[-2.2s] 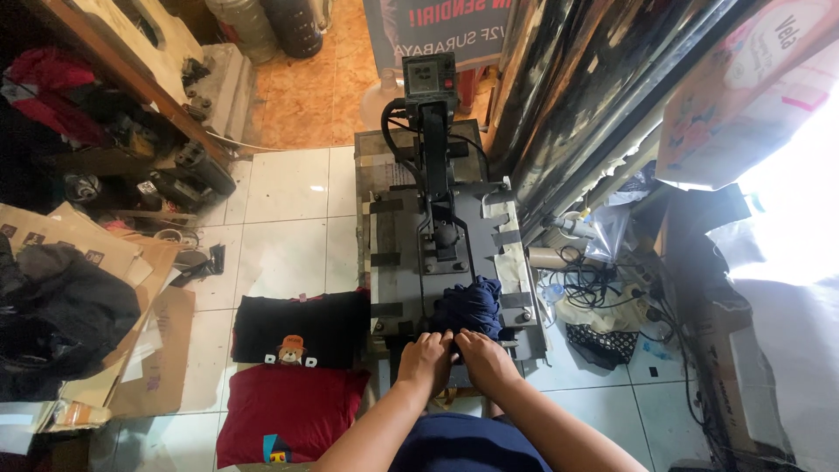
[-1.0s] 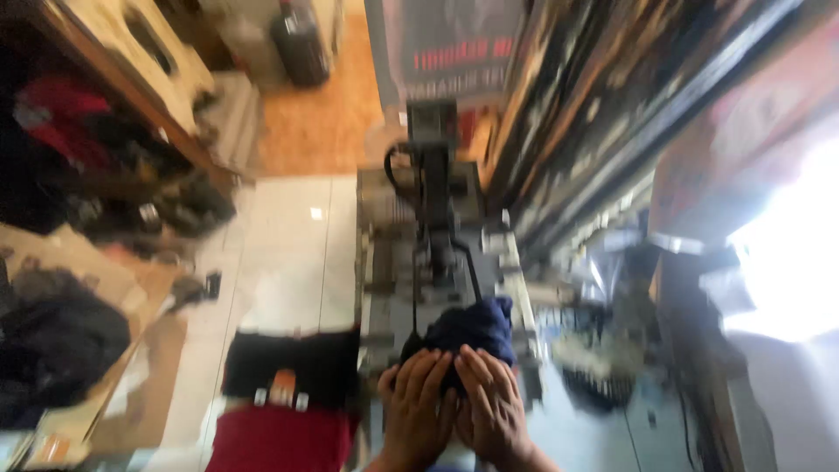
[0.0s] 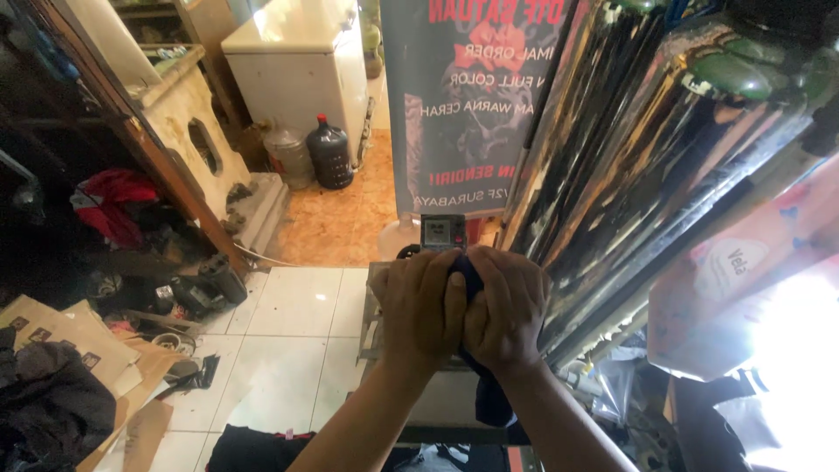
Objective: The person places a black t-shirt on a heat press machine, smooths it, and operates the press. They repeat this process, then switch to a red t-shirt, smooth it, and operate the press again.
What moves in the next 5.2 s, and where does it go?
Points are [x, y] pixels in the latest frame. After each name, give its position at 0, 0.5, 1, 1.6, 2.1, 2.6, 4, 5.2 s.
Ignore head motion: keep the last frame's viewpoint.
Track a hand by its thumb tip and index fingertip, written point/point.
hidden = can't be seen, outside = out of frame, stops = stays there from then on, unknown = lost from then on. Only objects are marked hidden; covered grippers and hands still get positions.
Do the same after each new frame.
black t-shirt with red and white print: [443, 458] [443, 458] [443, 458] [444, 444] [441, 435] [439, 438] outside outside
left hand: [460, 277]/[459, 256] [461, 273]/[463, 253] [428, 455]/[434, 438] outside/[407, 464] outside/[359, 455] outside outside outside
right hand: [475, 282]/[468, 254] [483, 287]/[469, 254] [502, 465]/[502, 458] outside outside/[512, 460] outside/[514, 461] outside outside

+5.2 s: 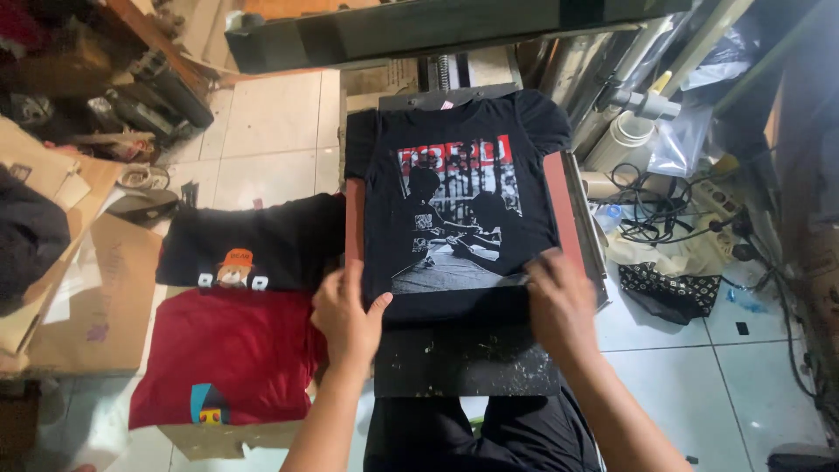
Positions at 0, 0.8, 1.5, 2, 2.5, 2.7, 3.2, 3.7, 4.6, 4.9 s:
black t-shirt with red and white print: [454, 212] [456, 214] [459, 239] [458, 239] [457, 267] [457, 262] [456, 260] stops
left hand: [384, 295]/[354, 261] [368, 268]/[362, 266] [379, 289]/[358, 273] [363, 298]/[358, 291] [370, 309]/[370, 290] [368, 309]/[370, 288] [442, 276]/[445, 244] [413, 274]/[400, 239] [423, 243]/[412, 207] [424, 242]/[412, 208]
right hand: [529, 282]/[530, 261] [552, 259]/[559, 261] [545, 279]/[564, 263] [564, 293]/[573, 277] [554, 300]/[553, 296] [557, 298]/[555, 283] [452, 285]/[453, 250] [437, 274]/[440, 237] [431, 254]/[439, 217] [488, 240]/[502, 202]

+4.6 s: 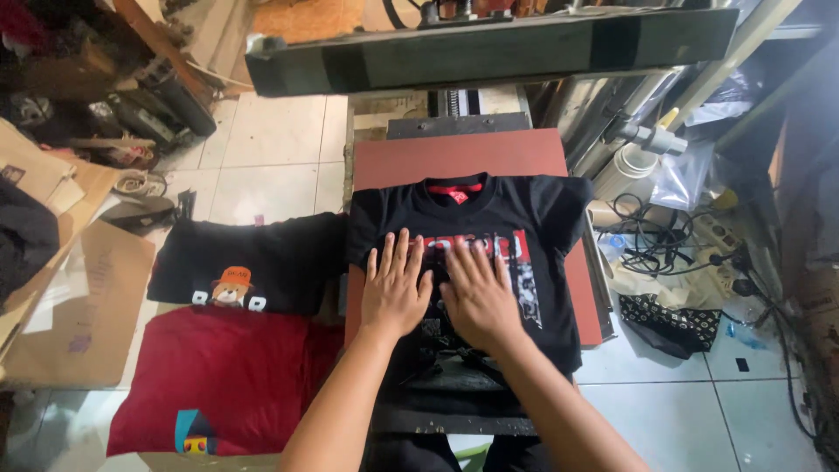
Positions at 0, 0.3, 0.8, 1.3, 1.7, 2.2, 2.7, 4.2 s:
left hand: [431, 276]/[421, 238] [432, 275]/[421, 238] [439, 284]/[433, 245] [456, 325]/[450, 270] [457, 325]/[458, 272] [453, 323]/[451, 266] [431, 312]/[414, 270] [434, 274]/[415, 234]
right hand: [440, 288]/[449, 250] [498, 276]/[514, 238] [484, 316]/[493, 276] [491, 324]/[487, 308] [463, 312]/[462, 295] [459, 315]/[449, 288] [512, 309]/[523, 271] [504, 269]/[520, 234]

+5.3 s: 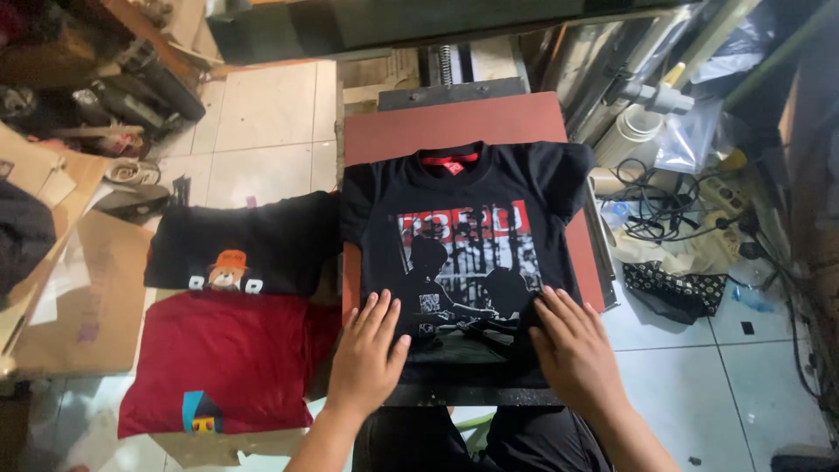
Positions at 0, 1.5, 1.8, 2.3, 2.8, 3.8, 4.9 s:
black t-shirt with red and white print: [464, 265] [477, 319] [473, 268] [466, 247] [469, 261] [469, 252] [471, 259]
left hand: [407, 339]/[399, 302] [317, 328]/[310, 309] [297, 212]/[305, 200] [393, 289]/[399, 288] [377, 339]/[369, 343] [445, 278]/[425, 231] [468, 279]/[441, 230]
right hand: [533, 333]/[536, 302] [666, 310]/[668, 280] [647, 203]/[653, 153] [549, 284]/[547, 279] [578, 321]/[585, 311] [450, 274]/[453, 233] [505, 229]/[522, 191]

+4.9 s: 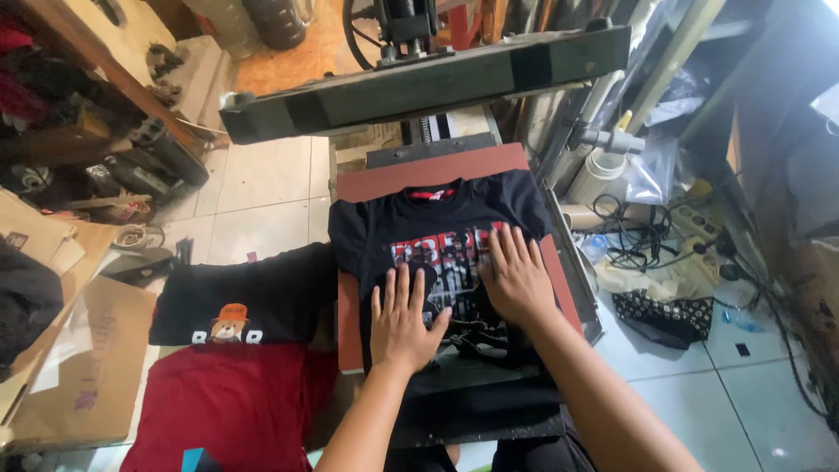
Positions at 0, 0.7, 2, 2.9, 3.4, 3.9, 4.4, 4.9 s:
black t-shirt with red and white print: [451, 296] [451, 300] [431, 237] [443, 272] stops
left hand: [449, 315]/[422, 272] [367, 334]/[364, 337] [282, 232]/[277, 226] [408, 303]/[413, 278] [421, 318]/[402, 278] [422, 316]/[400, 276] [401, 310]/[384, 283] [358, 324]/[352, 326]
right hand: [481, 267]/[493, 232] [549, 315]/[553, 318] [582, 194]/[584, 178] [479, 306]/[480, 283] [465, 290]/[476, 260] [468, 284]/[479, 247] [503, 289]/[509, 260] [554, 302]/[556, 305]

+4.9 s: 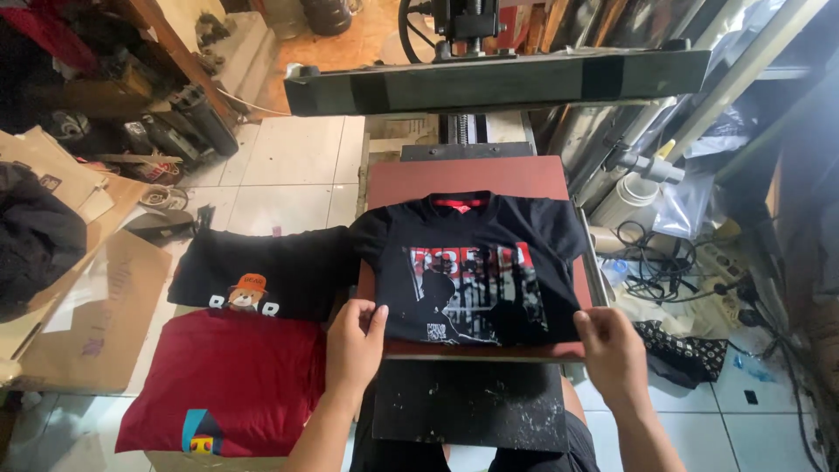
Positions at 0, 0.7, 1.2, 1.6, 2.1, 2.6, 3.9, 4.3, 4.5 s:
black t-shirt with red and white print: [469, 275] [498, 322] [487, 228] [467, 259] [465, 291] [462, 309] [470, 224] [467, 249] [471, 257]
left hand: [383, 309]/[375, 311] [312, 291]/[310, 292] [374, 177]/[350, 180] [399, 288]/[398, 298] [390, 316]/[395, 313] [379, 313]/[384, 312] [396, 228]/[380, 220] [392, 305]/[366, 291] [394, 329]/[368, 313]
right hand: [581, 318]/[582, 321] [655, 317]/[673, 260] [605, 205]/[601, 197] [562, 294]/[561, 303] [550, 325]/[550, 327] [542, 320]/[556, 330] [563, 234]/[563, 234] [575, 310]/[570, 302] [577, 331]/[574, 323]

